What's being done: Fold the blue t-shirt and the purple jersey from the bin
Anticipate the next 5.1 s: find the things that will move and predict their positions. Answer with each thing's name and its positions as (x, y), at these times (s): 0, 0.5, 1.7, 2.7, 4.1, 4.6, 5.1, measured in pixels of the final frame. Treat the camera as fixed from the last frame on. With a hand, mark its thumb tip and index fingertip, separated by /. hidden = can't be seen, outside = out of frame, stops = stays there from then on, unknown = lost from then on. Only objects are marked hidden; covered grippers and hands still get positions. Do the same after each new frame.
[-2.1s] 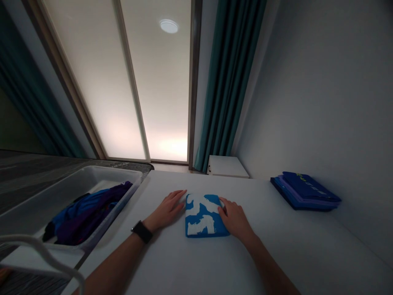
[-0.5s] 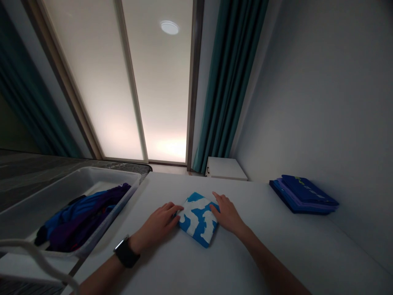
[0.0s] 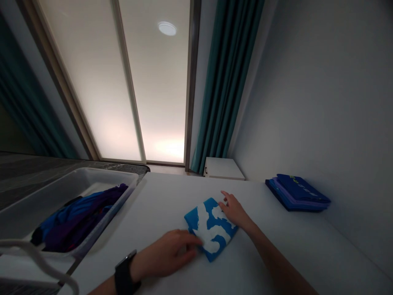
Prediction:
folded blue and white t-shirt: (211, 227) (211, 227) (197, 239) (196, 239) (197, 237) (215, 219) (244, 213)
left hand: (195, 250)/(205, 246) (187, 226)/(195, 213) (202, 206)/(201, 213) (184, 215)/(183, 209) (188, 202)/(191, 196) (206, 198)/(208, 205) (231, 192)/(233, 198)
right hand: (221, 201)/(221, 191) (230, 222)/(227, 211) (220, 236)/(215, 227) (219, 218)/(215, 212) (195, 217)/(196, 220) (216, 194)/(214, 194) (258, 221)/(246, 210)

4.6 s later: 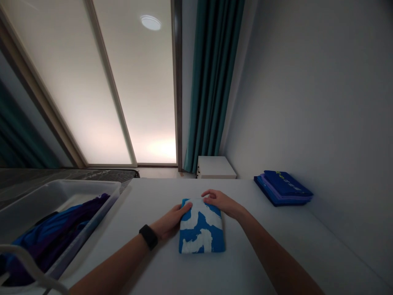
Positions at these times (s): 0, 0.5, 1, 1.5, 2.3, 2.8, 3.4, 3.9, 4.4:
folded blue and white t-shirt: (201, 225) (230, 216) (272, 211) (304, 183) stops
left hand: (192, 203)/(196, 209) (218, 194)/(220, 200) (254, 194)/(254, 201) (280, 171)/(281, 175) (284, 169)/(282, 164) (277, 169)/(278, 167) (331, 208)/(339, 193) (326, 207)/(344, 200) (291, 188)/(301, 183)
right hand: (203, 197)/(202, 198) (244, 223)/(234, 211) (294, 218)/(284, 209) (347, 196)/(343, 188) (356, 206)/(339, 196) (358, 208)/(342, 198) (367, 233)/(359, 214) (352, 225)/(359, 204) (354, 221)/(350, 203)

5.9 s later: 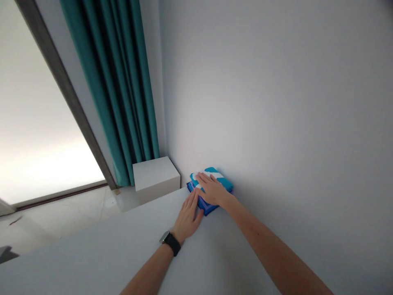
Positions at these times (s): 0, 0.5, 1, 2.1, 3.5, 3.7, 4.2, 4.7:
left hand: (200, 210)/(199, 192) (205, 217)/(209, 199) (203, 217)/(209, 200) (198, 193)/(204, 180) (193, 178)/(196, 174) (193, 177)/(196, 175) (203, 193)/(215, 186) (207, 200)/(220, 196)
right hand: (196, 188)/(194, 176) (213, 184)/(210, 175) (211, 184)/(204, 177) (231, 203)/(234, 190) stops

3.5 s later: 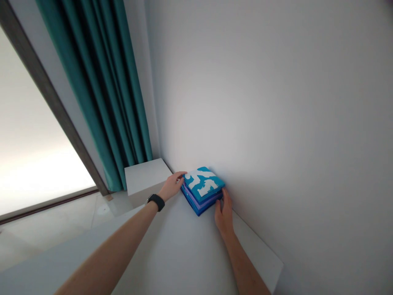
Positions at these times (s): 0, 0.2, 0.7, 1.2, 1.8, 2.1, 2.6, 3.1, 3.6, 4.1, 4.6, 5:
left hand: (183, 178)/(187, 174) (183, 177)/(186, 175) (192, 192)/(203, 184) (196, 198)/(208, 193) (189, 185)/(195, 177) (182, 178)/(189, 174) (183, 176)/(186, 175) (185, 180)/(188, 175) (177, 204)/(181, 198) (174, 228)/(180, 228) (159, 247)/(165, 247) (135, 257)/(143, 254)
right hand: (219, 200)/(223, 187) (219, 200)/(223, 188) (218, 200)/(222, 188) (218, 200)/(222, 188) (218, 200)/(221, 188) (218, 200)/(222, 188) (218, 200)/(222, 188) (218, 200)/(222, 188) (219, 202)/(220, 190) (212, 216)/(210, 203) (197, 235)/(196, 219) (167, 257)/(165, 241)

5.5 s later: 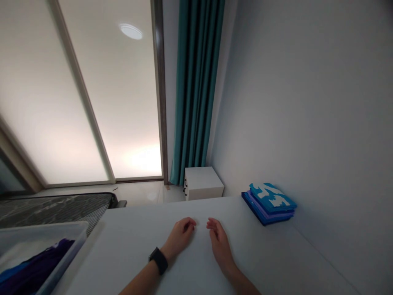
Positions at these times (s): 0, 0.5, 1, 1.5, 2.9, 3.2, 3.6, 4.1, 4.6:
purple jersey: (38, 268) (38, 268) (38, 268) outside hidden outside outside outside outside
left hand: (192, 225)/(196, 227) (160, 220)/(165, 222) (32, 274)/(50, 262) outside outside outside outside outside outside
right hand: (211, 230)/(208, 220) (180, 226)/(178, 216) (96, 252)/(87, 249) outside (8, 266)/outside (12, 262)/(1, 263) (11, 268)/(1, 266) outside (51, 219)/(63, 202)

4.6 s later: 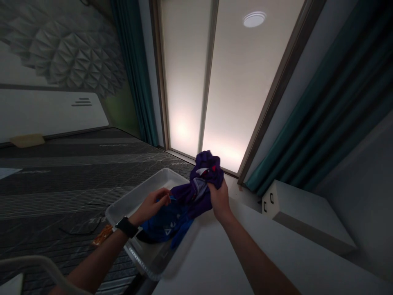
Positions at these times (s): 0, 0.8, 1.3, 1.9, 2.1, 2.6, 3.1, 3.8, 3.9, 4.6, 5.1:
purple jersey: (203, 183) (238, 257) outside outside (307, 290) (308, 288) (309, 290) (311, 278) (313, 270) (312, 269) (301, 247)
left hand: (171, 196)/(173, 197) (234, 266)/(243, 224) (259, 250)/(269, 244) (256, 254)/(266, 244) (253, 254)/(262, 242) (254, 259)/(263, 248) (250, 255)/(264, 247) (259, 283)/(268, 276) (248, 262)/(254, 250) (262, 234)/(261, 231) (263, 240)/(270, 232)
right hand: (208, 181)/(211, 170) (247, 239)/(243, 224) (337, 294)/(327, 276) outside/(284, 272) outside/(300, 277) outside/(329, 289) outside/(313, 287) outside/(354, 283) outside/(358, 287) outside/(340, 294) (329, 278)/(308, 253)

